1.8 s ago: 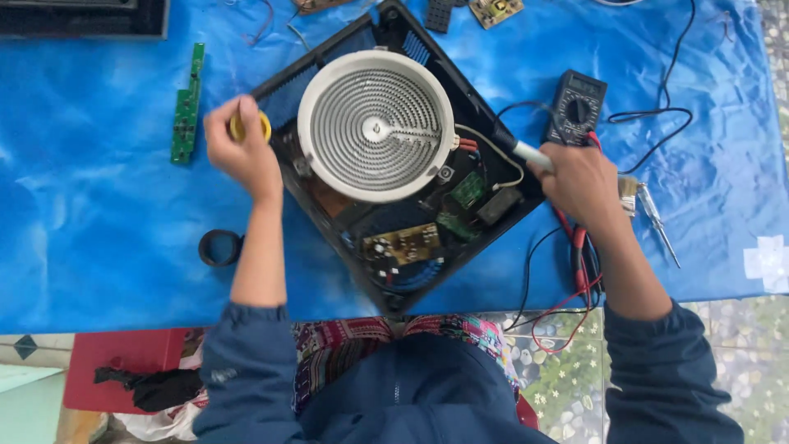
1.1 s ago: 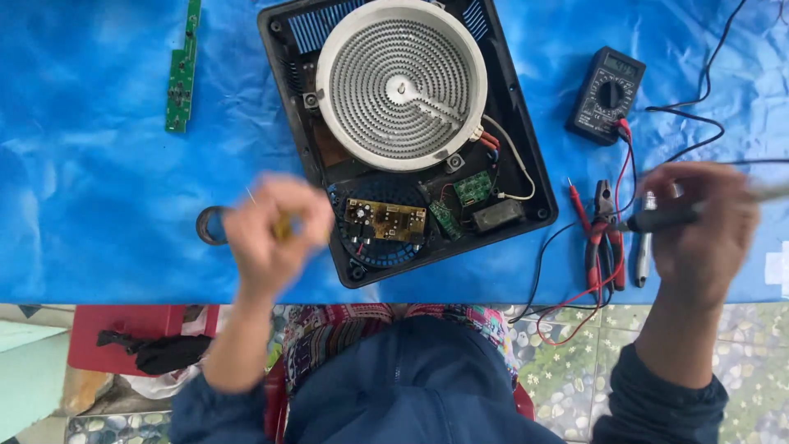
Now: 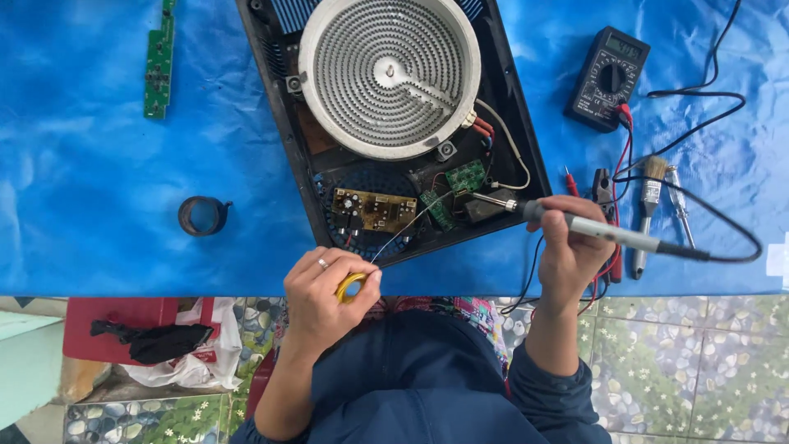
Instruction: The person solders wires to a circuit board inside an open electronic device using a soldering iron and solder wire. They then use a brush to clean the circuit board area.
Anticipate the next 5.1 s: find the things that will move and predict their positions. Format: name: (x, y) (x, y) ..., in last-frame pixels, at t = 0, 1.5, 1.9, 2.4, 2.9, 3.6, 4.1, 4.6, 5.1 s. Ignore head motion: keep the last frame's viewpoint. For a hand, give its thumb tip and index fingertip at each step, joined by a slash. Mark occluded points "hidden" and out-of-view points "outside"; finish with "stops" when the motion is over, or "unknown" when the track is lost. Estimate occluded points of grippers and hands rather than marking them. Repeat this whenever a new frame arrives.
grey and white soldering iron: (573, 223) (569, 189) (565, 186) (570, 189) (573, 194) (568, 190) (570, 186) (569, 178) (561, 199)
yellow solder wire spool: (351, 289) (373, 272) (377, 270) (379, 266) (381, 260) (382, 261) (381, 263) (381, 267) (377, 268)
left hand: (375, 266)/(373, 273) (393, 252)/(391, 255) (397, 253)/(395, 255) (398, 248)/(395, 253) (399, 240)/(396, 246) (401, 243)/(398, 249) (401, 244)/(398, 251) (399, 246)/(396, 253) (395, 249)/(392, 253)
right hand: (550, 209)/(544, 204) (558, 163)/(540, 175) (549, 162)/(536, 177) (559, 163)/(543, 178) (562, 168)/(546, 181) (557, 165)/(543, 182) (556, 161)/(545, 181) (554, 165)/(573, 154) (597, 200)/(564, 189)

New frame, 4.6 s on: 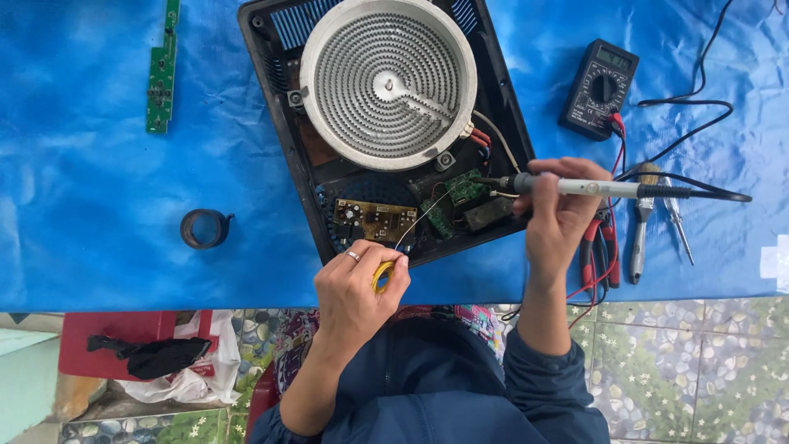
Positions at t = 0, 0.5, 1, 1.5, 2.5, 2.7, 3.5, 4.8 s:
grey and white soldering iron: (566, 186) (558, 206) (557, 206) (552, 218) (552, 217) (554, 219) (553, 222) (470, 243)
yellow solder wire spool: (383, 276) (379, 278) (385, 282) (386, 281) (380, 285) (378, 287) (334, 309) (268, 329)
left hand: (401, 255)/(398, 263) (397, 258)/(394, 262) (404, 263)/(399, 267) (404, 263)/(401, 267) (396, 266)/(396, 270) (396, 267)/(395, 271) (366, 290)/(360, 293) (294, 305)/(290, 313)
right hand: (551, 173)/(569, 163) (594, 207)/(561, 197) (588, 202)/(557, 194) (522, 200)/(545, 205) (526, 197)/(545, 204) (527, 199)/(550, 204) (539, 206)/(558, 209) (436, 232)/(469, 229)

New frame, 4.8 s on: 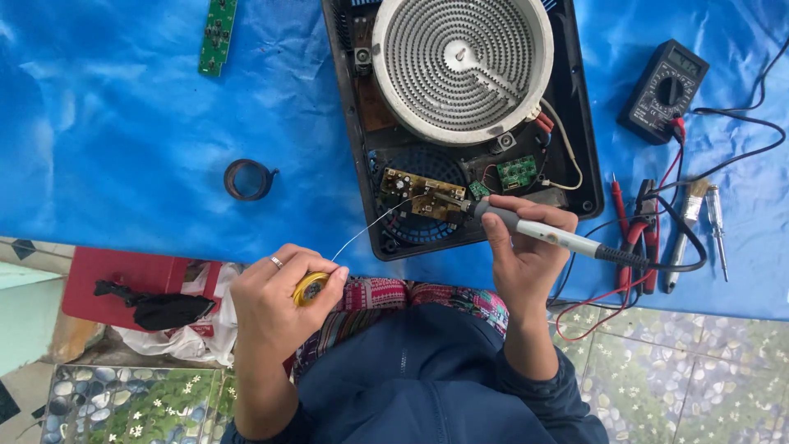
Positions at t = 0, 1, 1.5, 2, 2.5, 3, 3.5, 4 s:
grey and white soldering iron: (525, 228) (507, 235) (512, 238) (508, 240) (499, 245) (495, 255) (502, 258) (501, 252)
yellow solder wire spool: (311, 289) (332, 289) (342, 293) (347, 297) (349, 299) (366, 306) (383, 313) (377, 309)
left hand: (338, 268)/(333, 275) (358, 260)/(346, 273) (366, 265)/(357, 278) (374, 270)/(359, 286) (376, 272)/(361, 288) (393, 284)/(375, 300) (403, 285)/(388, 306) (395, 281)/(380, 303)
right hand: (491, 213)/(526, 214) (470, 222)/(506, 221) (477, 227)/(513, 226) (473, 230)/(508, 229) (468, 233)/(497, 235) (463, 244)/(490, 248) (471, 247)/(502, 246) (471, 241)/(499, 241)

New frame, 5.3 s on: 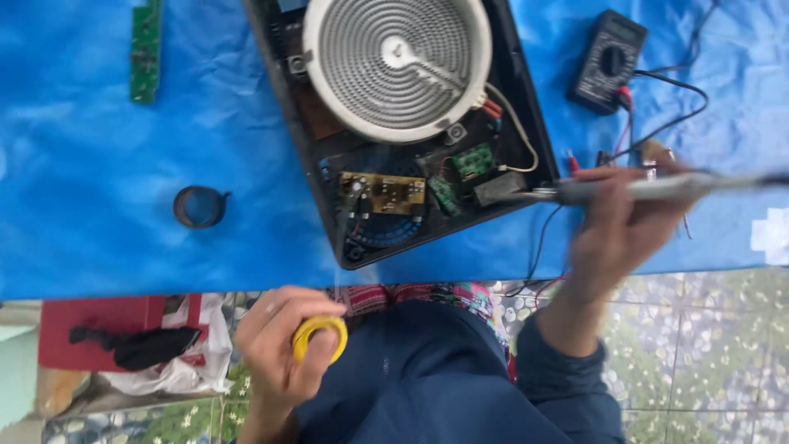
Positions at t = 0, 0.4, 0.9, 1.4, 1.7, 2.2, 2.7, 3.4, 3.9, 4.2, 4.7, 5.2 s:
grey and white soldering iron: (635, 189) (611, 116) (551, 99) stops
yellow solder wire spool: (319, 339) (470, 310) (463, 295) (475, 284) (479, 274) (580, 156) (594, 160) (713, 185) (697, 173) (691, 175) stops
small paintbrush: (653, 154) (653, 154) (653, 154) (653, 154) (653, 154) (653, 154) (653, 154) (653, 154) (653, 154) (653, 154) (653, 154) (648, 204)
left hand: (329, 325)/(341, 314) (521, 349)/(473, 302) (510, 332)/(469, 281) (509, 332)/(484, 259) (494, 324)/(484, 245) (344, 219)/(298, 183) (336, 216)/(311, 179) (300, 196)/(280, 157) stops
right hand: (620, 172)/(658, 155) (587, 131)/(603, 129) (556, 103)/(563, 81) (502, 306)/(480, 240) (486, 268)/(482, 246) (589, 155)/(584, 141) (603, 158)/(600, 143) (720, 183)/(727, 176) (683, 167)/(704, 155) (592, 167)/(589, 157) (598, 226)/(624, 205) (630, 219)/(648, 208)

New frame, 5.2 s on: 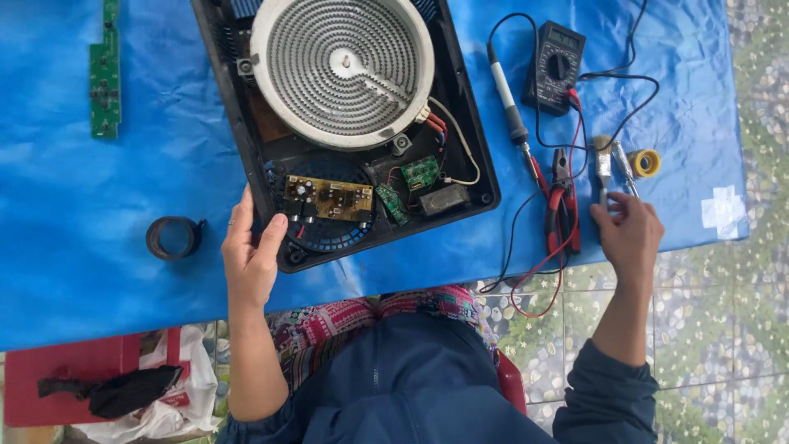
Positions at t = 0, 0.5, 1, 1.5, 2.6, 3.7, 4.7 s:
small paintbrush: (604, 187) (658, 176) (426, 30) (441, 87) (355, 143) (293, 152) (371, 119)
left hand: (278, 217)/(256, 178) (277, 215)/(233, 179) (436, 216)/(428, 190) (404, 203)/(396, 193) (400, 206)/(392, 208) (411, 218)/(397, 217) (409, 227)/(396, 232)
right hand: (595, 208)/(610, 196) (710, 236)/(709, 234) (559, 174)/(577, 176) (454, 157)/(468, 153) (417, 205)/(412, 208) (389, 206)/(387, 204) (467, 167)/(480, 167)

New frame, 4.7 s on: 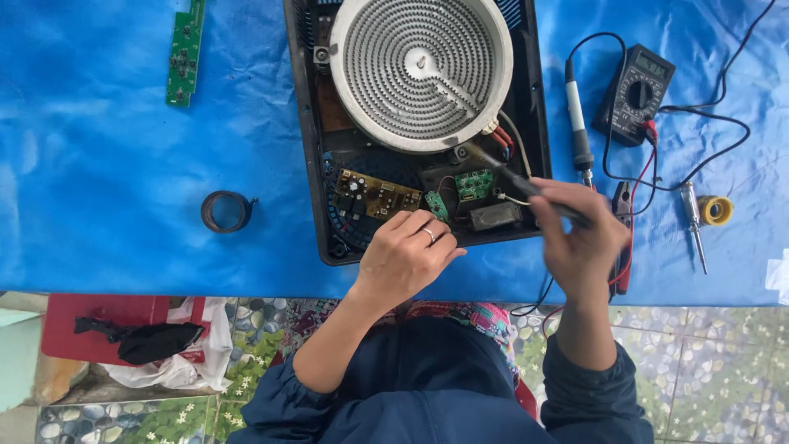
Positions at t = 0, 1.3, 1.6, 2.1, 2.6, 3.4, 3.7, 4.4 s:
open black cooktop with round heating coil: (417, 102) (417, 102) (417, 102) (417, 102) (417, 102) (412, 113) (401, 134) (409, 127)
small paintbrush: (524, 185) (522, 185) (521, 195) (544, 187) (548, 201) (543, 196) (517, 254) (494, 281)
left hand: (456, 242)/(442, 246) (467, 244)/(444, 226) (468, 244)/(441, 231) (466, 246)/(438, 232) (474, 241)/(448, 220) (315, 147)/(297, 130) (288, 144)/(287, 124) (301, 114)/(308, 94)
right hand: (531, 193)/(544, 195) (529, 203)/(530, 208) (523, 209)/(520, 218) (548, 193)/(561, 192) (563, 201)/(570, 196) (513, 199)/(533, 188) (495, 241)/(514, 238) (466, 261)/(487, 256)

